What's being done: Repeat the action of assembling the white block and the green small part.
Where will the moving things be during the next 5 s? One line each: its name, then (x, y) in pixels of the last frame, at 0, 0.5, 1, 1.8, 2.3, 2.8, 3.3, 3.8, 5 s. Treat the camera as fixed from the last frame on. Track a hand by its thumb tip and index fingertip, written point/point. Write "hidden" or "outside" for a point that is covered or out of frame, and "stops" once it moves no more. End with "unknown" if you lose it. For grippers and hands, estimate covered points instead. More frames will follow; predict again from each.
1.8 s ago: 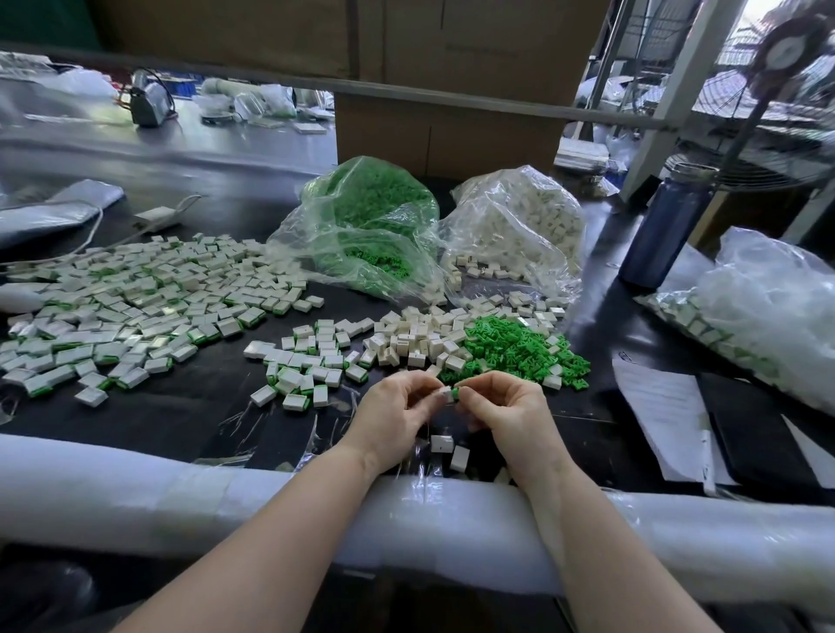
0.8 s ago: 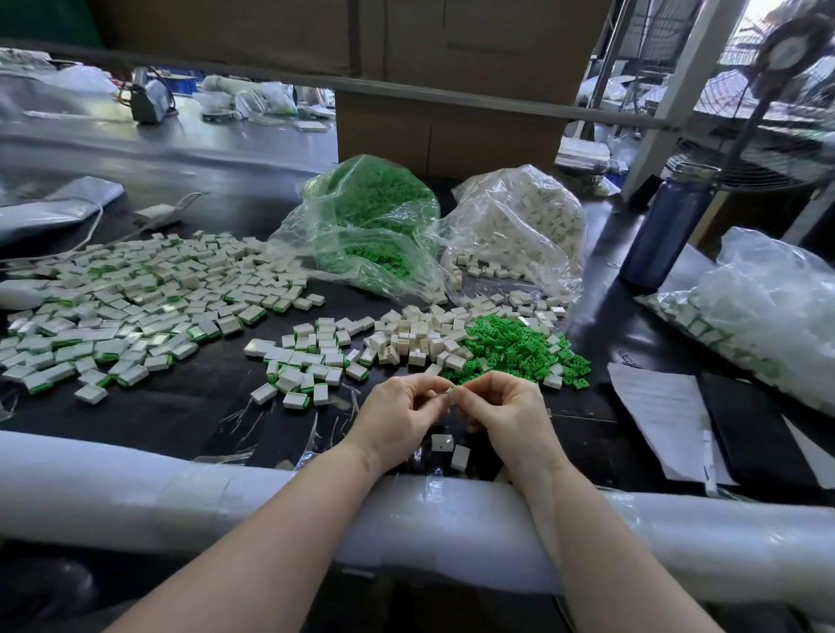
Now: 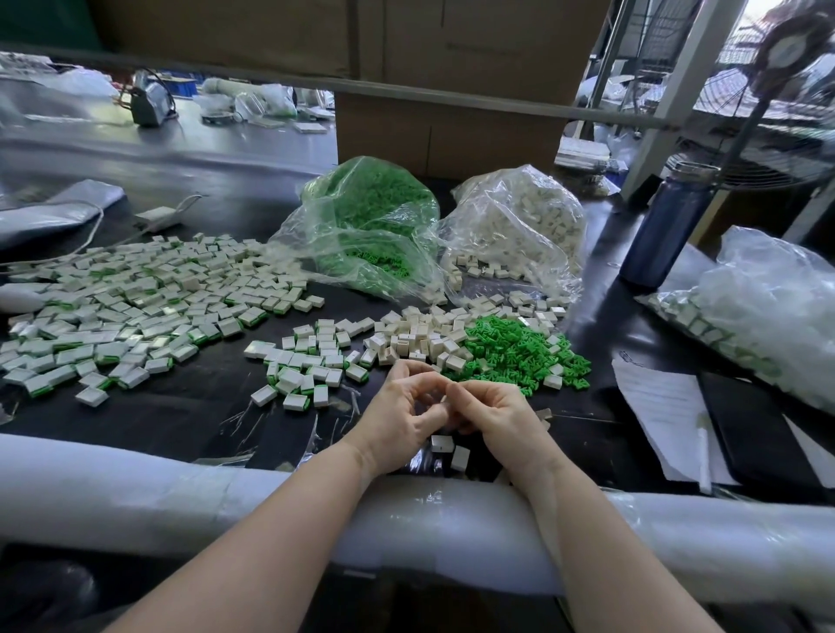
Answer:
white block with green insert: (445, 401) (448, 397) (451, 394) (392, 364) (368, 365) (345, 366) stops
small green part: hidden hidden hidden hidden hidden hidden hidden (471, 391) (447, 392)
left hand: (450, 402)/(463, 399) (450, 413)/(465, 408) (454, 397)/(459, 394) (388, 364)/(395, 348) (389, 374)/(366, 358) (452, 394)/(450, 359) (422, 381)/(434, 356) (427, 383)/(441, 373) (444, 391)/(447, 386)
right hand: (443, 385)/(432, 406) (441, 392)/(433, 408) (454, 378)/(446, 382) (480, 376)/(482, 381) (489, 379)/(489, 385) (467, 384)/(456, 372) (462, 386)/(458, 371) (462, 392)/(458, 383) (449, 396)/(451, 395)

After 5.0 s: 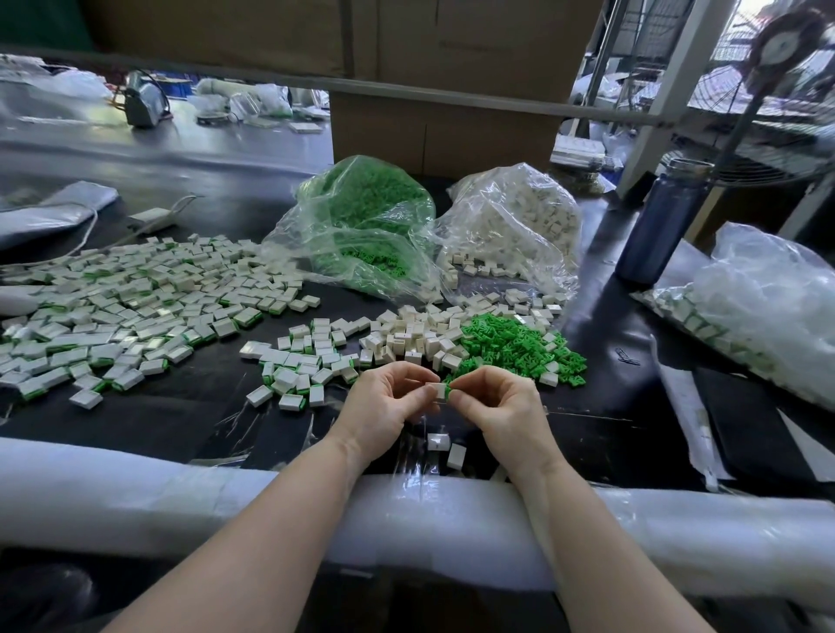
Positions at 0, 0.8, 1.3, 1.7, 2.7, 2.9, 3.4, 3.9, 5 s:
white block: (434, 390) (439, 394) (439, 389) (438, 390) (437, 408) (438, 412) (437, 394) (440, 399) hidden
left hand: (440, 389)/(442, 384) (437, 387)/(449, 384) (439, 385)/(447, 382) (440, 386)/(445, 386) (440, 400)/(447, 403) (440, 406)/(448, 406) (443, 403)/(449, 385) (440, 391)/(446, 400) (447, 398)/(453, 403)
right hand: (445, 394)/(447, 393) (441, 394)/(449, 389) (445, 391)/(445, 386) (445, 389)/(447, 399) (438, 407)/(447, 419) (436, 410)/(445, 422) (447, 394)/(449, 392) (443, 392)/(443, 402) (444, 392)/(445, 403)

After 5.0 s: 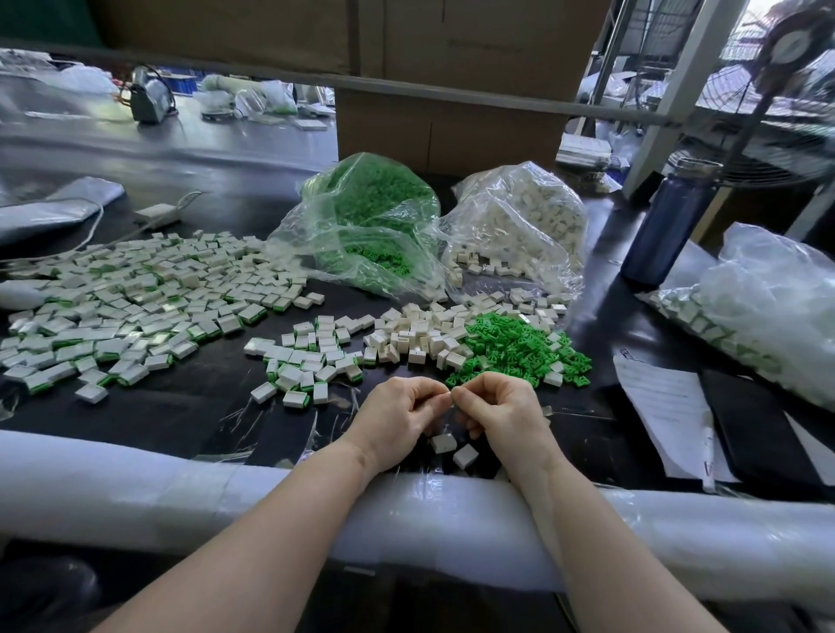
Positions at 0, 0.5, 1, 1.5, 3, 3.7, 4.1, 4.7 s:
white block: hidden (441, 395) (440, 394) hidden hidden hidden (443, 391) (404, 371)
small green part: hidden (447, 392) hidden hidden hidden hidden (447, 390) (411, 371)
left hand: (451, 397)/(457, 402) (449, 397)/(455, 402) (452, 395)/(460, 390) (451, 411)/(463, 404) (451, 413)/(463, 407) (452, 409)/(463, 406) (453, 394)/(456, 392) (402, 372)/(413, 353)
right hand: (448, 391)/(449, 403) (446, 392)/(448, 398) (441, 379)/(425, 399) (439, 390)/(430, 409) (442, 391)/(437, 415) (441, 386)/(434, 411) (449, 389)/(446, 385) (491, 375)/(489, 374)

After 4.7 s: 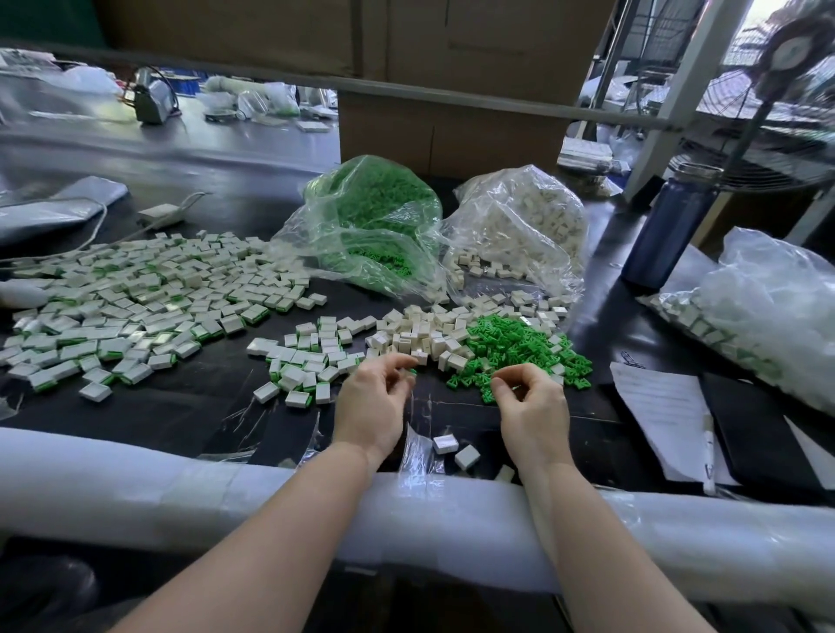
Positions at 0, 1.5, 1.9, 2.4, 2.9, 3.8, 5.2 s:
white block: (406, 372) (369, 370) stops
small green part: hidden hidden (474, 392) (467, 388) (460, 384) (453, 393) (456, 384)
left hand: (404, 373)/(414, 354) (424, 383)/(430, 369) (439, 395)/(431, 393) (442, 390)/(444, 381) (431, 384)/(435, 375) (441, 390)/(443, 386) (451, 402)/(460, 380)
right hand: (492, 376)/(490, 375) (474, 381)/(454, 363) (469, 384)/(457, 381) (474, 375)/(474, 378) (457, 389)/(458, 378) (457, 393)/(451, 390) (453, 391)/(457, 393)

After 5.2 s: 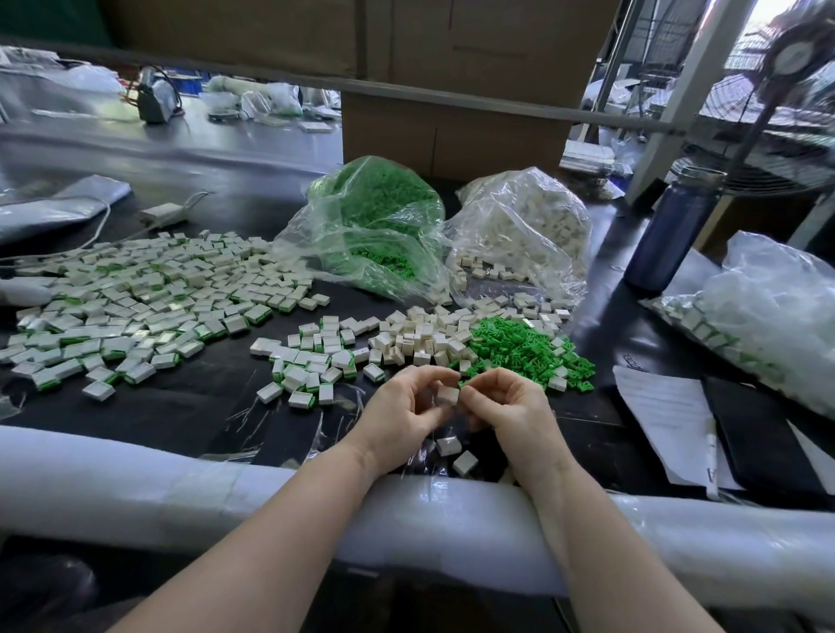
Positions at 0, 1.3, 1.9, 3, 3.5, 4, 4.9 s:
white block: (447, 394) (451, 395) (452, 412) (448, 401) hidden hidden hidden
left hand: (454, 404)/(464, 382) (453, 395)/(455, 391) (451, 405)/(454, 407) (455, 403)/(464, 399) (456, 414)/(466, 409) stops
right hand: (456, 393)/(460, 395) (456, 395)/(454, 396) (451, 405)/(453, 413) (446, 387)/(435, 409) stops

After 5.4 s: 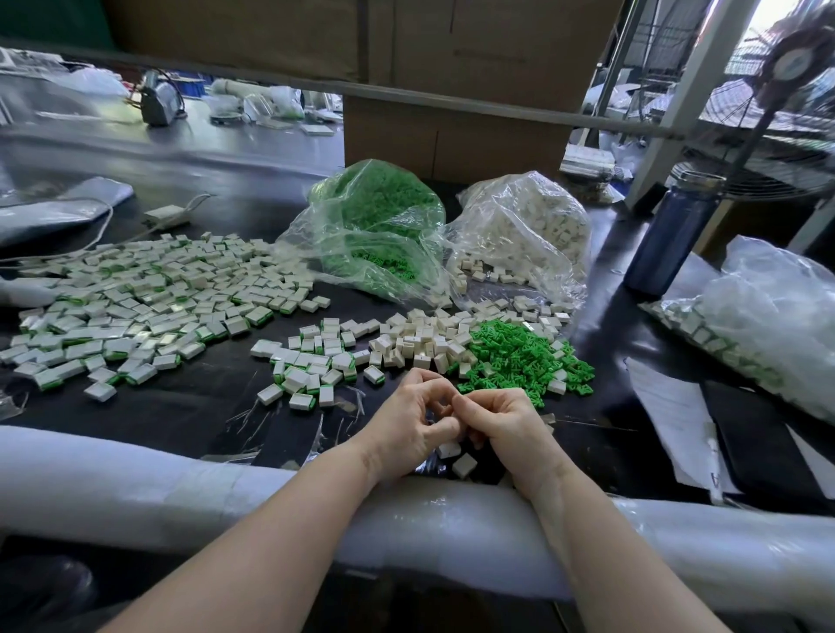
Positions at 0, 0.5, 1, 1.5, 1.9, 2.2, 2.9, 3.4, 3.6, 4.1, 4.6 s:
white block: hidden (449, 400) (441, 394) hidden hidden hidden (381, 373) stops
small green part: hidden hidden hidden hidden hidden hidden hidden (475, 380) (464, 383) (462, 395) (461, 401)
white block: (548, 419) hidden hidden hidden (541, 395) (536, 391) (557, 381) stops
left hand: (457, 420)/(464, 416) (457, 406)/(455, 402) (446, 397)/(450, 388) (407, 384)/(386, 344) (416, 386)/(393, 353) (418, 384)/(401, 353) (442, 395)/(448, 385) (446, 396)/(447, 391) (447, 395)/(448, 391) (454, 404)/(455, 399) (451, 406)/(457, 400)
right hand: (446, 396)/(441, 420) (455, 393)/(453, 393) (480, 382)/(476, 382) (544, 412)/(558, 365) (552, 397)/(548, 379) (541, 382)/(543, 374) (478, 384)/(483, 378) (486, 376)/(477, 380) (467, 388)/(466, 384) (462, 403)/(461, 396) (461, 405)/(461, 401)

